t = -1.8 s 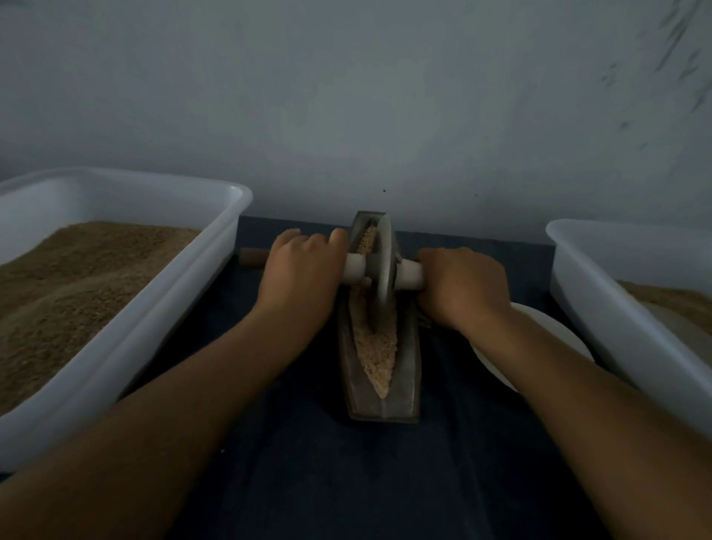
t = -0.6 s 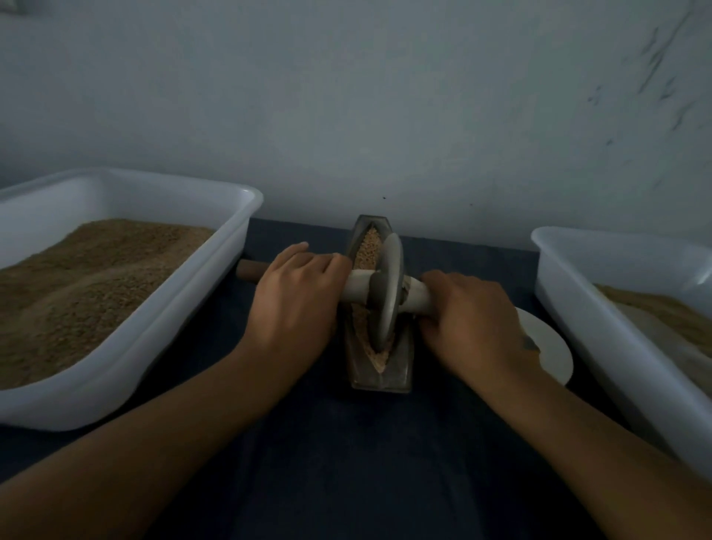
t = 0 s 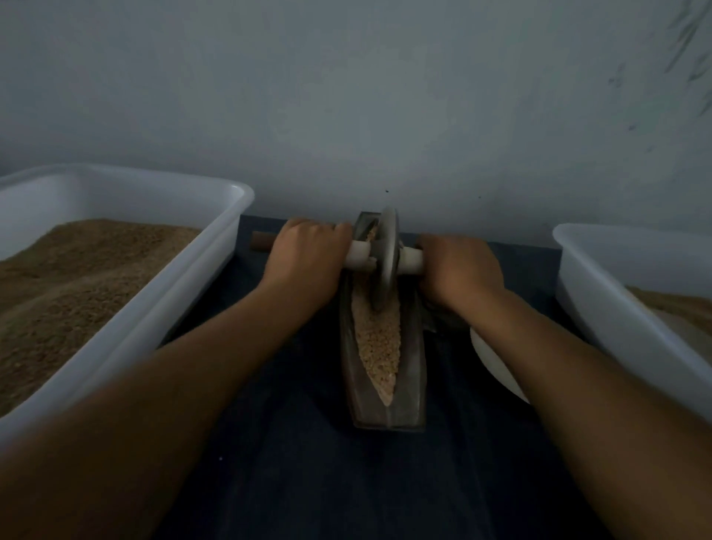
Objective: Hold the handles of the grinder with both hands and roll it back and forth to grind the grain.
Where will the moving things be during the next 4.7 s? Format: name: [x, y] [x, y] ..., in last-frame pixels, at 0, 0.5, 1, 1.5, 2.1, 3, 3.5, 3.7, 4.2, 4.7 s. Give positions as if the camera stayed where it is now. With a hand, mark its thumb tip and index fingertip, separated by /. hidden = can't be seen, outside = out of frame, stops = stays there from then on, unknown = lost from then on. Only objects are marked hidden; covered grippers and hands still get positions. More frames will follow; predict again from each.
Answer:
metal grinding wheel with handles: [388, 257] [388, 266] [387, 300] [385, 269] [385, 265] [385, 273] [386, 255] [389, 270] [388, 298] [384, 266]
left hand: [338, 260]/[339, 242] [338, 259]/[342, 249] [318, 311]/[329, 293] [334, 276]/[342, 248] [333, 268]/[337, 254] [331, 281]/[334, 259] [329, 254]/[332, 236] [333, 274]/[335, 254] [325, 306]/[338, 276] [329, 264]/[332, 249]
right hand: [418, 267]/[424, 258] [421, 284]/[421, 268] [437, 315]/[445, 307] [421, 287]/[426, 270] [420, 282]/[421, 271] [423, 290]/[434, 278] [417, 272]/[418, 260] [420, 288]/[423, 274] [436, 316]/[439, 304] [422, 280]/[428, 271]

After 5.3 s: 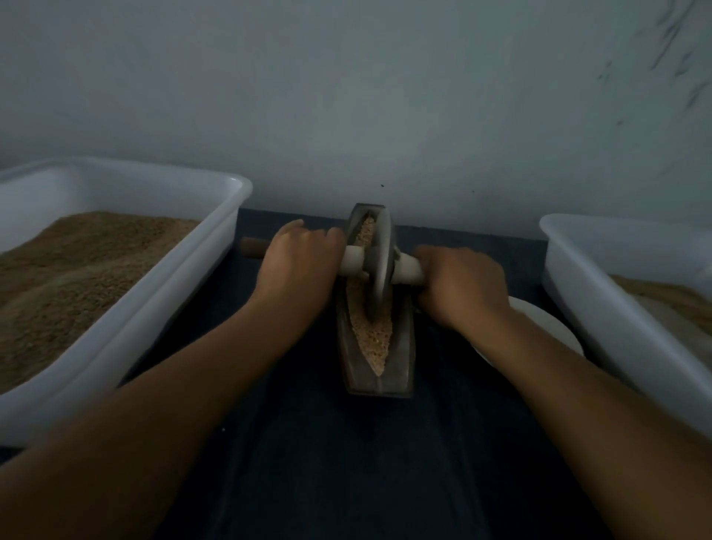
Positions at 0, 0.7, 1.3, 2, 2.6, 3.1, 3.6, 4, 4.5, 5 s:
metal grinding wheel with handles: [382, 264] [384, 284] [383, 242] [377, 282] [380, 257] [381, 250] [389, 288] [372, 276] [379, 239] [381, 276]
left hand: [328, 263]/[333, 252] [320, 297]/[331, 271] [329, 239]/[333, 223] [317, 301]/[321, 277] [327, 260]/[330, 243] [327, 252]/[330, 233] [328, 298]/[332, 274] [312, 297]/[317, 279] [326, 239]/[330, 221] [324, 287]/[328, 265]
right hand: [413, 286]/[415, 269] [421, 300]/[428, 287] [409, 259]/[407, 245] [433, 293]/[430, 289] [418, 271]/[425, 262] [414, 270]/[415, 258] [427, 308]/[428, 297] [423, 283]/[426, 280] [409, 258]/[412, 242] [429, 291]/[433, 284]

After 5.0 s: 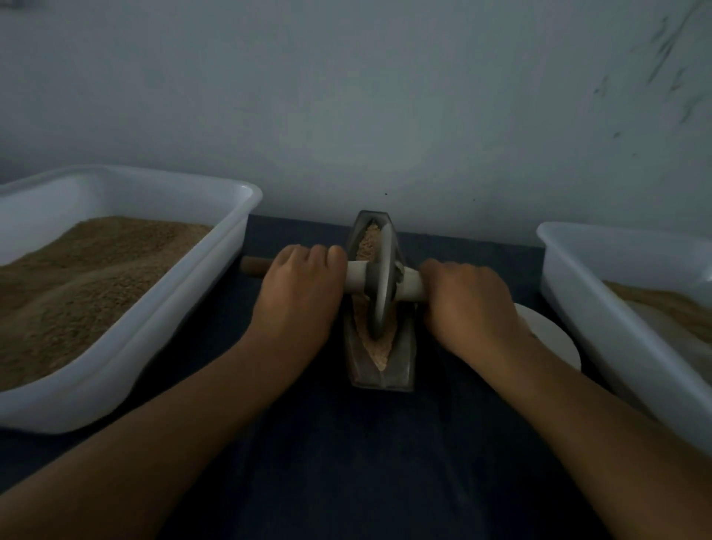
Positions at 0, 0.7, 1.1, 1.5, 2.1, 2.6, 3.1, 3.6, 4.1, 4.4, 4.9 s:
metal grinding wheel with handles: [384, 279] [381, 265] [377, 246] [386, 273] [389, 286] [383, 244] [386, 275] [389, 290] [385, 247] [385, 245] [381, 283]
left hand: [330, 290]/[334, 269] [333, 270]/[338, 250] [331, 250]/[331, 233] [335, 279]/[335, 259] [329, 295]/[334, 273] [336, 249]/[336, 227] [334, 285]/[335, 262] [331, 303]/[333, 278] [335, 249]/[336, 227] [337, 243]/[338, 226] [325, 287]/[327, 267]
right hand: [430, 295]/[434, 288] [416, 280]/[421, 264] [413, 256]/[410, 245] [421, 293]/[429, 283] [432, 308]/[438, 299] [408, 264]/[411, 248] [424, 296]/[434, 287] [432, 313]/[443, 305] [416, 270]/[419, 254] [417, 267]/[418, 252] [430, 306]/[438, 297]

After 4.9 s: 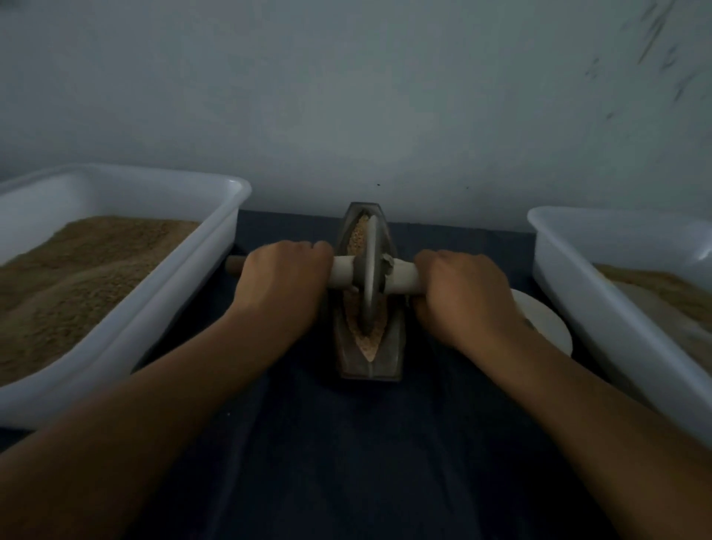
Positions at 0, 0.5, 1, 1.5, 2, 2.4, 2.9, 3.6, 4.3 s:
metal grinding wheel with handles: [372, 273] [373, 274] [374, 238] [373, 253] [383, 281] [370, 259] [373, 237] [378, 280] [373, 234]
left hand: [316, 278]/[317, 258] [310, 291]/[316, 267] [326, 246]/[328, 221] [324, 259]/[323, 239] [327, 294]/[330, 269] [319, 268]/[322, 246] [324, 243]/[324, 227] [323, 284]/[326, 265] [323, 241]/[324, 213]
right hand: [421, 293]/[429, 284] [420, 290]/[429, 284] [403, 253]/[411, 244] [409, 270]/[415, 260] [427, 308]/[435, 298] [406, 268]/[406, 254] [405, 252]/[409, 242] [418, 296]/[423, 289] [399, 251]/[398, 236]

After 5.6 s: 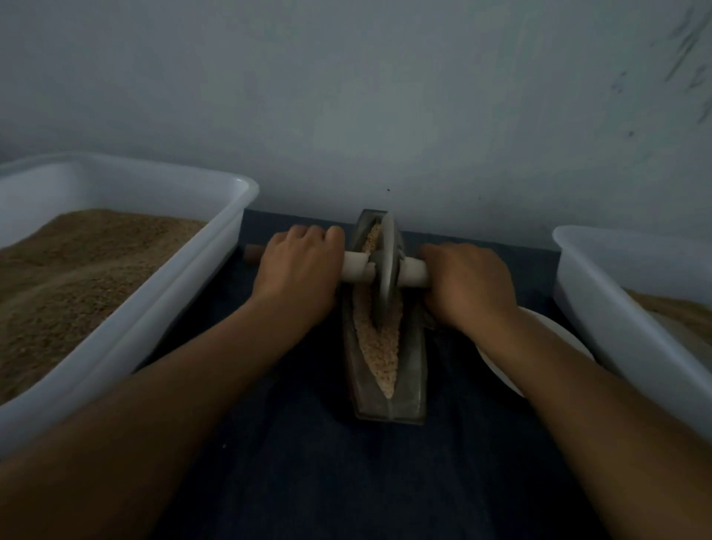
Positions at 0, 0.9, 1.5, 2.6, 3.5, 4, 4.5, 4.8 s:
metal grinding wheel with handles: [387, 268] [395, 293] [390, 270] [388, 297] [385, 249] [386, 289] [386, 280] [386, 252]
left hand: [333, 283]/[333, 249] [334, 302]/[330, 280] [334, 274]/[336, 247] [324, 307]/[319, 288] [332, 252]/[332, 230] [329, 301]/[329, 275] [325, 301]/[332, 249] [329, 267]/[332, 222]
right hand: [421, 285]/[428, 273] [434, 316]/[437, 307] [421, 287]/[425, 270] [437, 316]/[433, 300] [416, 265]/[419, 254] [439, 306]/[442, 299] [426, 295]/[432, 286] [415, 269]/[417, 258]

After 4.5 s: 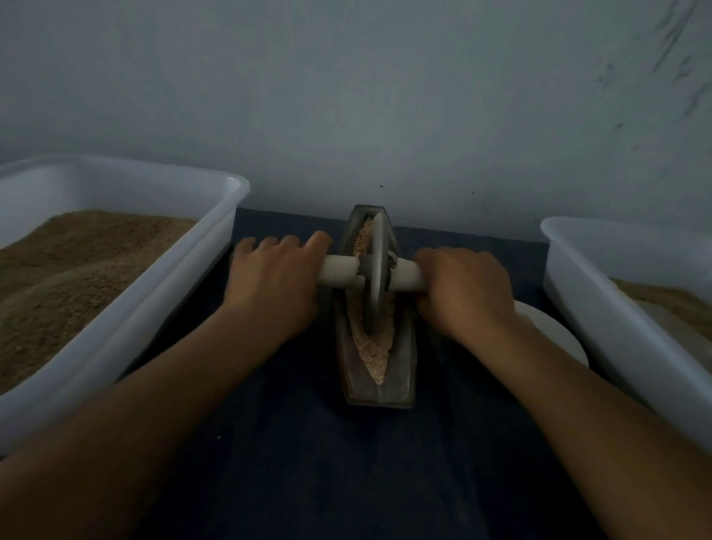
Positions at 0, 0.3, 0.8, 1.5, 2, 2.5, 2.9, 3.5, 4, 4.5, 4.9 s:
metal grinding wheel with handles: [377, 273] [377, 246] [383, 269] [381, 270] [381, 245] [388, 288] [385, 278] [382, 245] [390, 290] [379, 266] [378, 243]
left hand: [317, 295]/[323, 244] [322, 262]/[323, 218] [322, 279]/[312, 251] [327, 286]/[319, 256] [320, 249]/[318, 228] [321, 297]/[318, 274] [323, 295]/[323, 263] [323, 245]/[322, 225] [329, 301]/[324, 277] [325, 280]/[325, 250] [328, 250]/[325, 218]
right hand: [417, 287]/[423, 278] [406, 263]/[409, 251] [413, 292]/[414, 271] [414, 287]/[423, 273] [409, 262]/[410, 252] [427, 313]/[433, 302] [420, 294]/[429, 286] [409, 264]/[411, 250] [428, 314]/[429, 300] [417, 284]/[421, 269] [408, 259]/[406, 247]

